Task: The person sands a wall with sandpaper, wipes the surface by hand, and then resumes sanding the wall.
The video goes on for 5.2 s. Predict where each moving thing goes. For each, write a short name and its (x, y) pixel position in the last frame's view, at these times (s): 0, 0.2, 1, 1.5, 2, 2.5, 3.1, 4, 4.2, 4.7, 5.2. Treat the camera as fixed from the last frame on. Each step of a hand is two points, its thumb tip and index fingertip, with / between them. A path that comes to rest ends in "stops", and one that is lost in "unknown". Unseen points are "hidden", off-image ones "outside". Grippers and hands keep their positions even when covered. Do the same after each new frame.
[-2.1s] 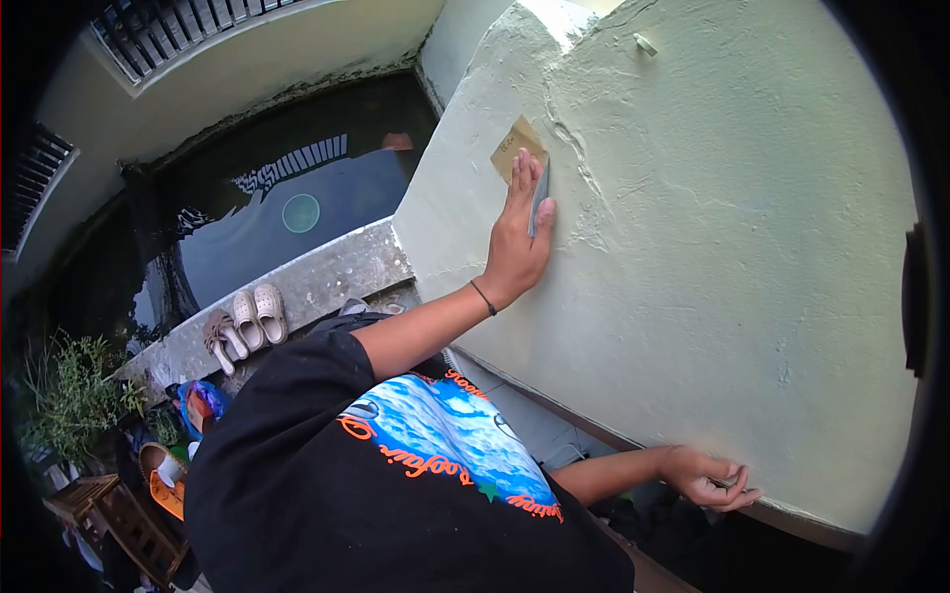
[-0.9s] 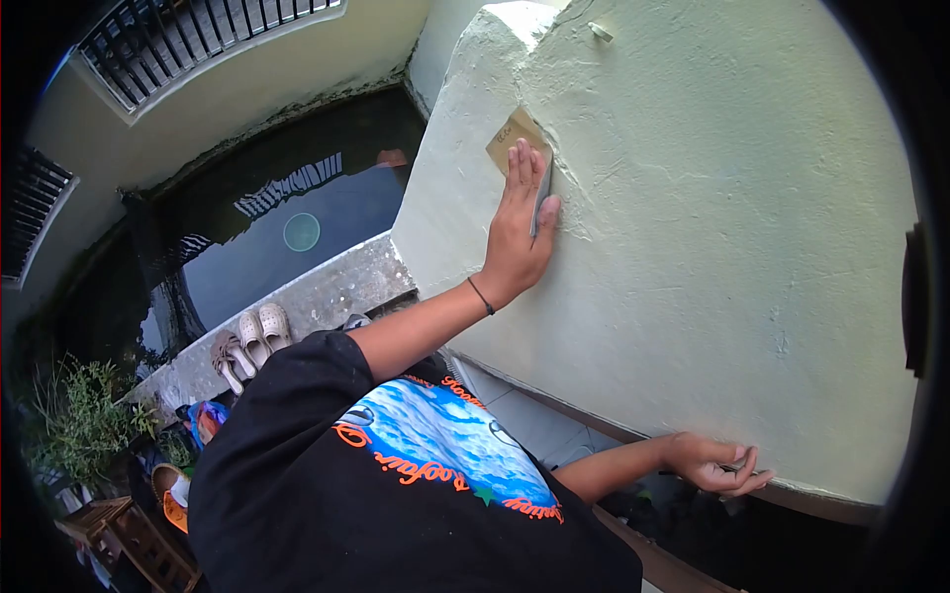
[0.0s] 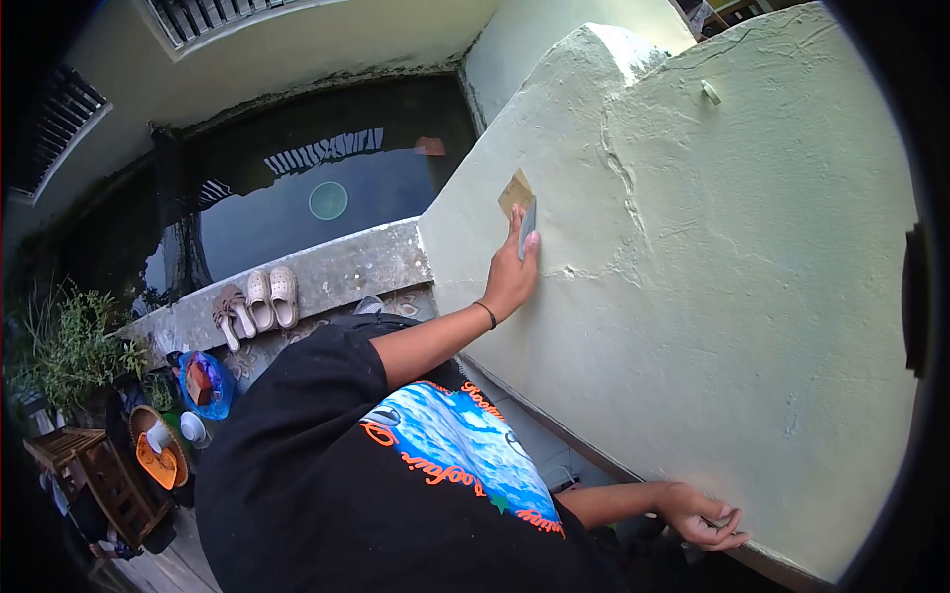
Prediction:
folded sandpaper sheet: (520, 205) (505, 185) (483, 154) (489, 133) (505, 86) (576, 221) (508, 217) (536, 254) (494, 246) (510, 173) (544, 160)
left hand: (533, 228)/(516, 207) (513, 193)/(504, 192) (495, 161)/(489, 167) (507, 136)/(493, 123) (539, 99)/(516, 83) (575, 259)/(580, 213) (525, 246)/(518, 217) (551, 283)/(527, 249) (524, 265)/(503, 245) (530, 205)/(509, 178) (562, 198)/(541, 159)

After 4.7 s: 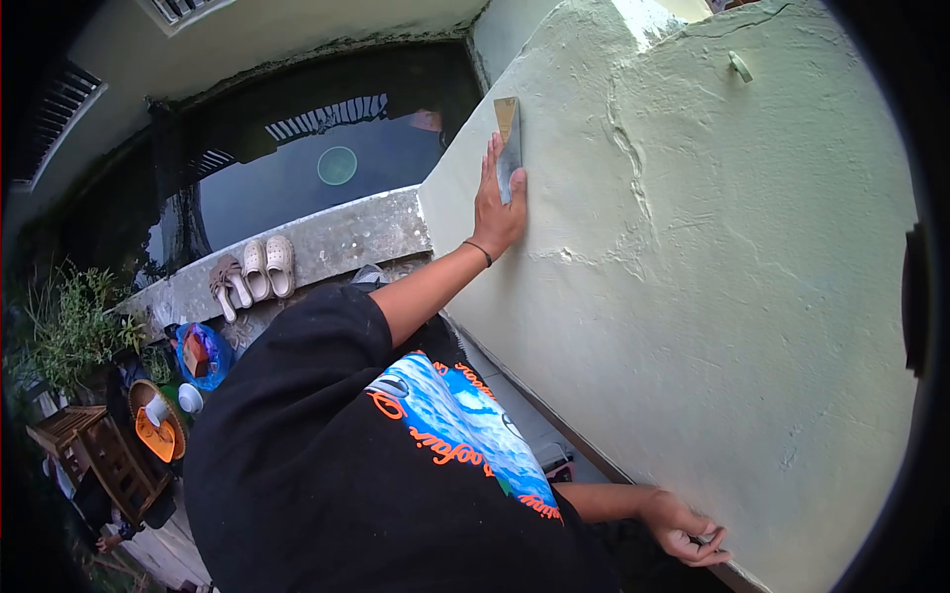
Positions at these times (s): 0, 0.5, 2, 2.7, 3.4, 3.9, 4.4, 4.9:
folded sandpaper sheet: (509, 144) (544, 131) (536, 93) (576, 145) (547, 91) (568, 108) (534, 79) (561, 59)
left hand: (529, 178)/(508, 149) (562, 173)/(542, 130) (576, 144)/(555, 97) (582, 186)/(568, 136) (567, 140)/(548, 103) (586, 144)/(569, 100) (549, 111)/(525, 90) (581, 103)/(563, 68)

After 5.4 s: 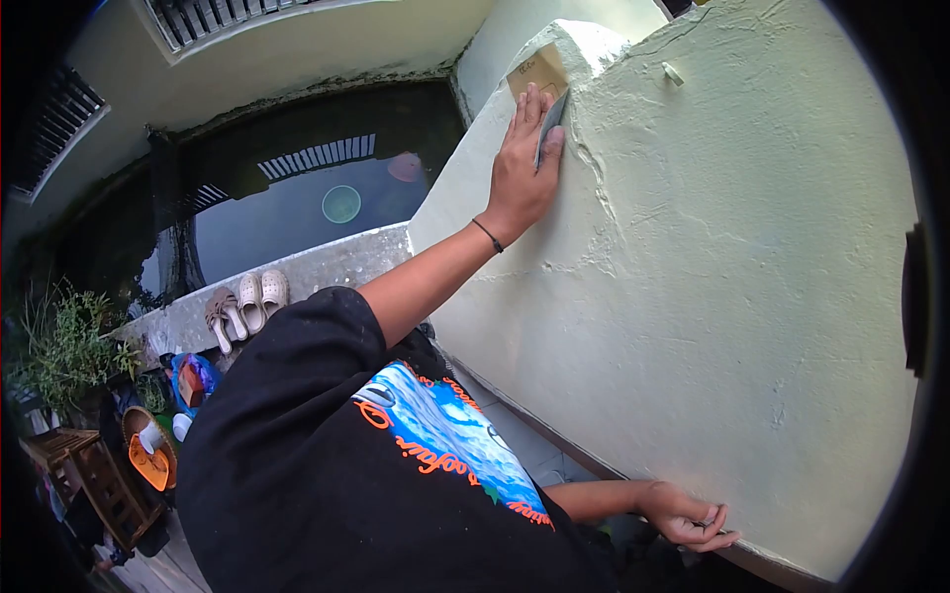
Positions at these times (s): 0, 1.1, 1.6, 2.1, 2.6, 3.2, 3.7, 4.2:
folded sandpaper sheet: (542, 93) (509, 118) (464, 182) (458, 127) (463, 189) (471, 180) (465, 200) (468, 187)
left hand: (558, 140)/(547, 101) (536, 145)/(520, 117) (481, 185)/(469, 186) (473, 129)/(465, 135) (479, 195)/(465, 188) (493, 197)/(478, 188) (486, 209)/(472, 204) (493, 203)/(477, 196)

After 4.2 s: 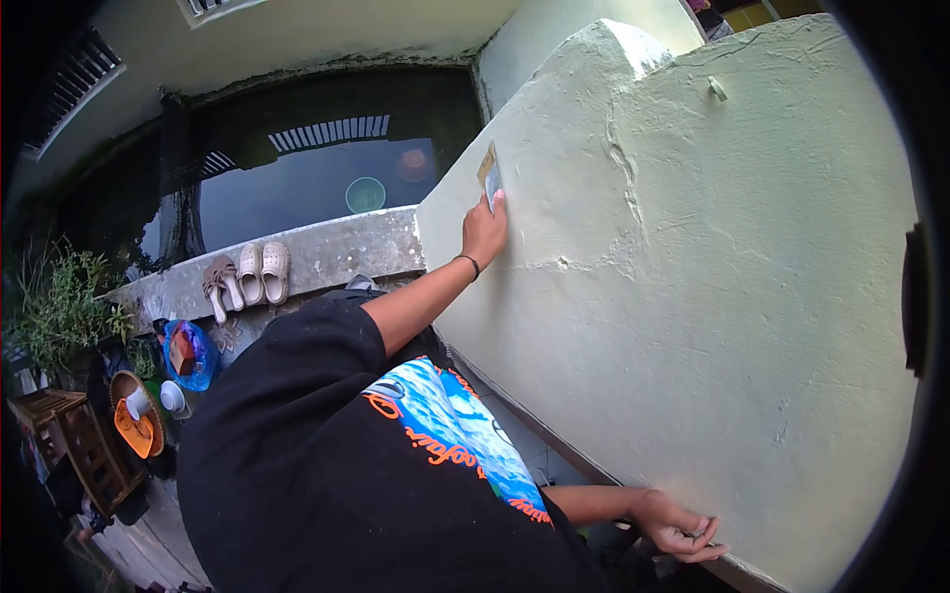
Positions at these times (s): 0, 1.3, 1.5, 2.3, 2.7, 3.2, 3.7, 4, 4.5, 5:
folded sandpaper sheet: (490, 175) (575, 168) (510, 178) (532, 211) (512, 202) (471, 227) (481, 207) (490, 202) (547, 218) (528, 242)
left hand: (514, 194)/(497, 185) (582, 211)/(556, 164) (540, 208)/(518, 197) (554, 247)/(530, 223) (527, 226)/(529, 246) (489, 240)/(488, 258) (498, 234)/(482, 212) (507, 216)/(494, 198) (552, 266)/(550, 227) (542, 274)/(522, 240)

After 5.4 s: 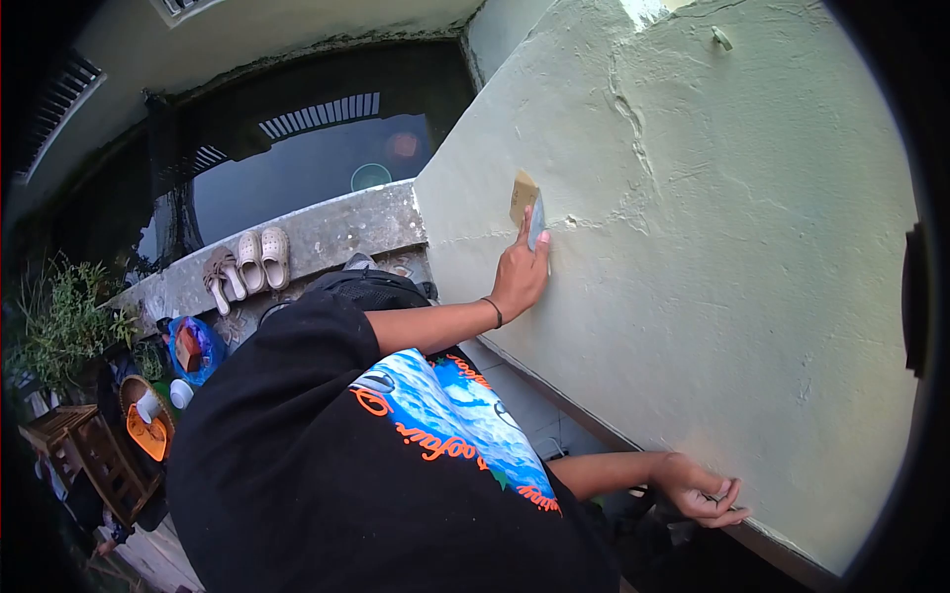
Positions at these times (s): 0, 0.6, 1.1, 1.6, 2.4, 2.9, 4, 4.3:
folded sandpaper sheet: (527, 206) (557, 190) (545, 148) (555, 166) (531, 238) (535, 233) (567, 293) (537, 188)
left hand: (545, 235)/(523, 217) (570, 238)/(555, 191) (595, 180)/(569, 132) (589, 207)/(574, 160) (528, 262)/(529, 226) (545, 266)/(539, 225) (564, 331)/(583, 293) (565, 248)/(553, 200)
right hand: (737, 483)/(744, 476) (738, 484)/(744, 476) (737, 485)/(745, 477) (737, 483)/(744, 474) (737, 486)/(744, 477) (736, 486)/(744, 477) (736, 492)/(743, 480) (726, 511)/(740, 502)

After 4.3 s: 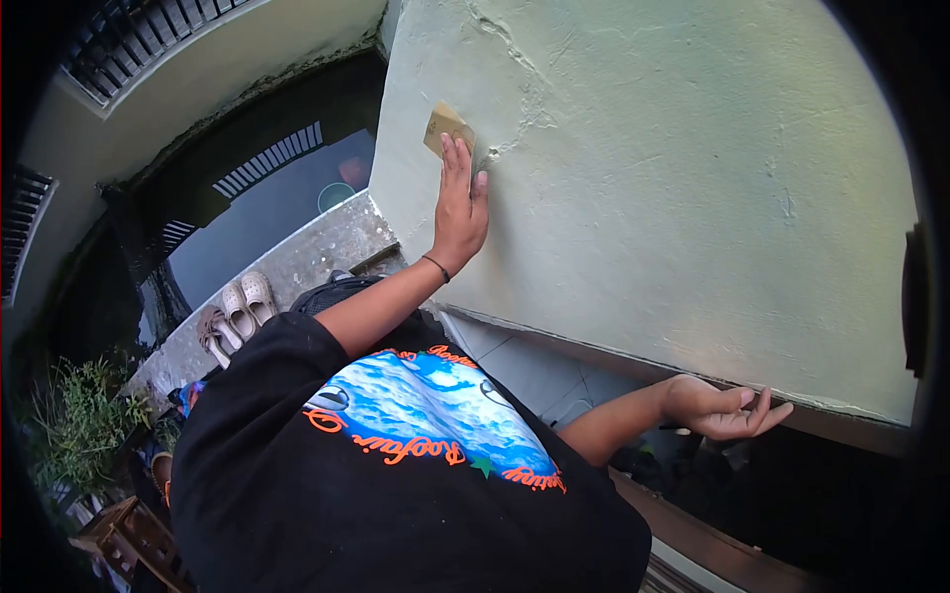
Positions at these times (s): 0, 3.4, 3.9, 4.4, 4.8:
folded sandpaper sheet: (450, 136) (527, 207) (509, 184) (501, 156) (474, 143)
left hand: (495, 181)/(471, 143) (552, 243)/(530, 208) (527, 215)/(503, 182) (529, 178)/(500, 156) (510, 154)/(488, 139)

